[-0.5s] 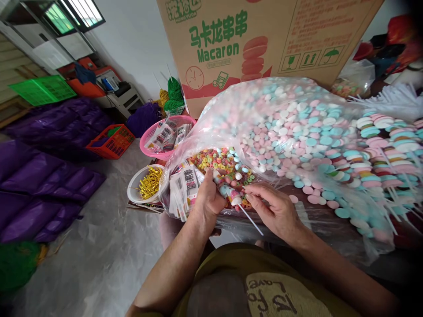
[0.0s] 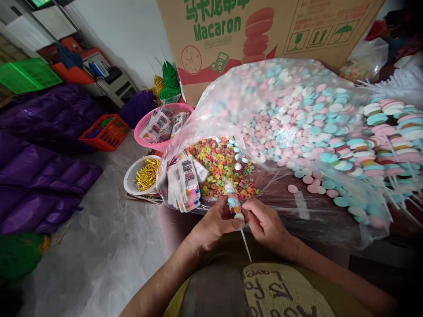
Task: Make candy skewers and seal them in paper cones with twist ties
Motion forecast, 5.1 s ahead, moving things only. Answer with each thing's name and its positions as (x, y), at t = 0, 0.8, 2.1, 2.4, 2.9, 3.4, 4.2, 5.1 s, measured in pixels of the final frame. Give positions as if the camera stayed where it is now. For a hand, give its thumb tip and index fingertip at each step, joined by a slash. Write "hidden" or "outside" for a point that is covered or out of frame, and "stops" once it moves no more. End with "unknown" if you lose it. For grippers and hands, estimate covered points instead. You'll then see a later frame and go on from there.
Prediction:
candy skewer in clear printed wrapper: (233, 203) (234, 189) (230, 181) (232, 180) (231, 186) (222, 181) (228, 184) (223, 182)
left hand: (246, 224)/(241, 203) (240, 206)/(239, 200) (227, 205)/(225, 202) (229, 202)/(224, 202) (225, 202)/(218, 197) (221, 195)/(217, 199) (226, 202)/(219, 199) (220, 194)/(215, 199)
right hand: (248, 212)/(244, 216) (245, 202)/(241, 208) (236, 199)/(229, 200) (239, 199)/(234, 205) (232, 207)/(228, 211) (235, 195)/(234, 200) (236, 201)/(237, 209) (233, 205)/(234, 213)

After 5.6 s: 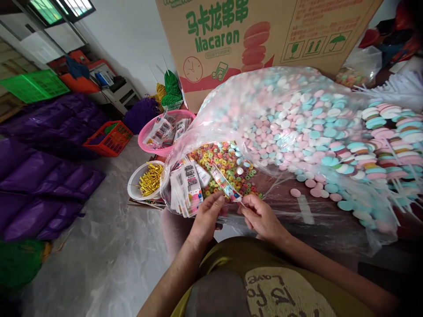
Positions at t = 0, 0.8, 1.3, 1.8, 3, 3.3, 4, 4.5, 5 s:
candy skewer in clear printed wrapper: (227, 187) (228, 193) (234, 175) (234, 177) (229, 186) (236, 188) (246, 204) (249, 207) (254, 236)
left hand: (225, 199)/(225, 196) (220, 182)/(231, 191) (236, 193)/(235, 187) (234, 194)/(237, 195) (235, 206)/(239, 212) (236, 200)/(240, 196) (248, 193)/(259, 200) (251, 197)/(252, 186) (256, 229)/(254, 208)
right hand: (240, 206)/(242, 209) (234, 203)/(242, 214) (240, 191)/(244, 201) (241, 193)/(245, 206) (238, 196)/(245, 199) (244, 185)/(250, 193) (260, 195)/(254, 185) (264, 196)/(255, 196) (270, 219)/(271, 229)

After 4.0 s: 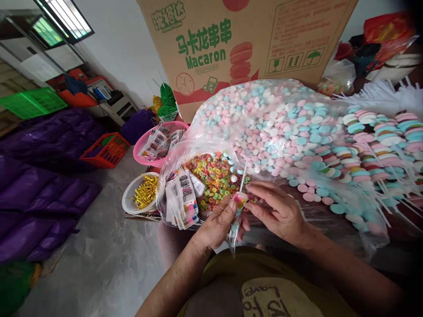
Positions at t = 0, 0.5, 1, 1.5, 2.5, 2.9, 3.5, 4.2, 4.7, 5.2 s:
candy skewer in clear printed wrapper: (237, 214) (239, 216) (243, 247) (236, 212) (227, 224) (230, 212) (232, 235) (233, 228) (236, 222) (200, 213)
left hand: (237, 203)/(249, 208) (240, 206)/(242, 194) (244, 240)/(243, 217) (251, 226)/(245, 200) (243, 237)/(240, 226) (240, 222)/(237, 203) (252, 254)/(250, 220) (245, 248)/(246, 233) (255, 241)/(251, 219) (209, 216)/(204, 203)
right hand: (249, 203)/(242, 194) (253, 204)/(244, 206) (257, 228)/(259, 239) (248, 205)/(249, 213) (244, 215)/(243, 222) (239, 215)/(233, 221) (244, 230)/(247, 238) (260, 214)/(256, 221) (245, 208)/(246, 219) (217, 211)/(220, 215)

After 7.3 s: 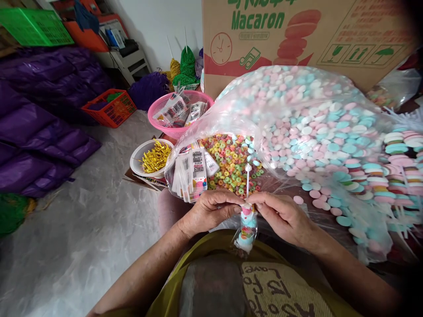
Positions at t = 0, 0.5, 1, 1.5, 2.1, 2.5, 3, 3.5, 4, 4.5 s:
candy skewer in clear printed wrapper: (247, 222) (249, 222) (240, 229) (235, 205) (236, 210) (231, 226) (228, 216) (239, 176) (220, 168) (231, 163)
left hand: (242, 212)/(247, 208) (242, 209)/(242, 211) (245, 214)/(249, 217) (250, 210)/(248, 191) (253, 215)/(248, 192) (250, 219)/(237, 206) (238, 195)/(235, 195) (239, 191)/(231, 175) (221, 147)/(222, 152) (251, 162)/(243, 182)
right hand: (258, 205)/(247, 205) (261, 210)/(250, 209) (250, 219)/(254, 223) (255, 201)/(251, 198) (255, 205)/(251, 209) (250, 210)/(246, 215) (251, 205)/(249, 211) (255, 185)/(255, 192) (236, 193)/(238, 207) (237, 191)/(243, 203)

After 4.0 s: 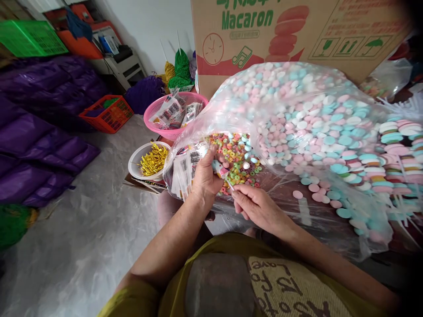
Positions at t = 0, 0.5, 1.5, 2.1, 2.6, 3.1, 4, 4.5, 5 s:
candy skewer in clear printed wrapper: (217, 167) (227, 162) (240, 155) (236, 159) (244, 161) (239, 165) (235, 164) (236, 168) (241, 173)
left hand: (216, 147)/(217, 152) (246, 160)/(240, 180) (234, 173)/(242, 168) (233, 180)/(238, 181) (236, 178)/(238, 176) (236, 180)/(243, 183) (229, 182)/(234, 182) (236, 184)/(240, 186) (234, 177)/(238, 180)
right hand: (234, 192)/(237, 205) (235, 189)/(241, 201) (249, 186)/(251, 198) (248, 182)/(244, 191) (250, 177)/(249, 167) (246, 178)/(242, 174) (242, 176)/(234, 172) (243, 179)/(235, 173) (246, 177)/(237, 169)

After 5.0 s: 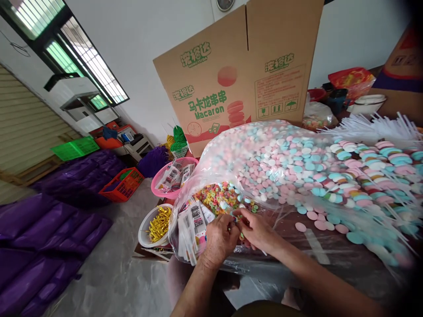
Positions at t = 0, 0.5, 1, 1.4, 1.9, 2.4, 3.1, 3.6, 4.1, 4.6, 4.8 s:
candy skewer in clear printed wrapper: (233, 217) (234, 207) (224, 193) (225, 201) (223, 201) (219, 202) (225, 204) (236, 209) (234, 200) (231, 201) (230, 200)
left hand: (228, 222)/(233, 224) (229, 221)/(234, 223) (226, 216)/(229, 216) (226, 220)/(228, 221) (230, 223)/(233, 224) (229, 216)/(231, 215) (229, 216)/(230, 214) (232, 215)/(230, 220) (236, 219)/(232, 212) (234, 219)/(222, 209) (233, 220)/(222, 210)
right hand: (237, 220)/(229, 213) (235, 221)/(229, 216) (234, 210)/(227, 206) (236, 215)/(242, 223) (231, 211)/(229, 206) (228, 216)/(236, 223) (234, 215)/(237, 219) (234, 227)/(238, 234) (240, 212)/(240, 212) (238, 214)/(237, 218) (236, 215)/(234, 216)

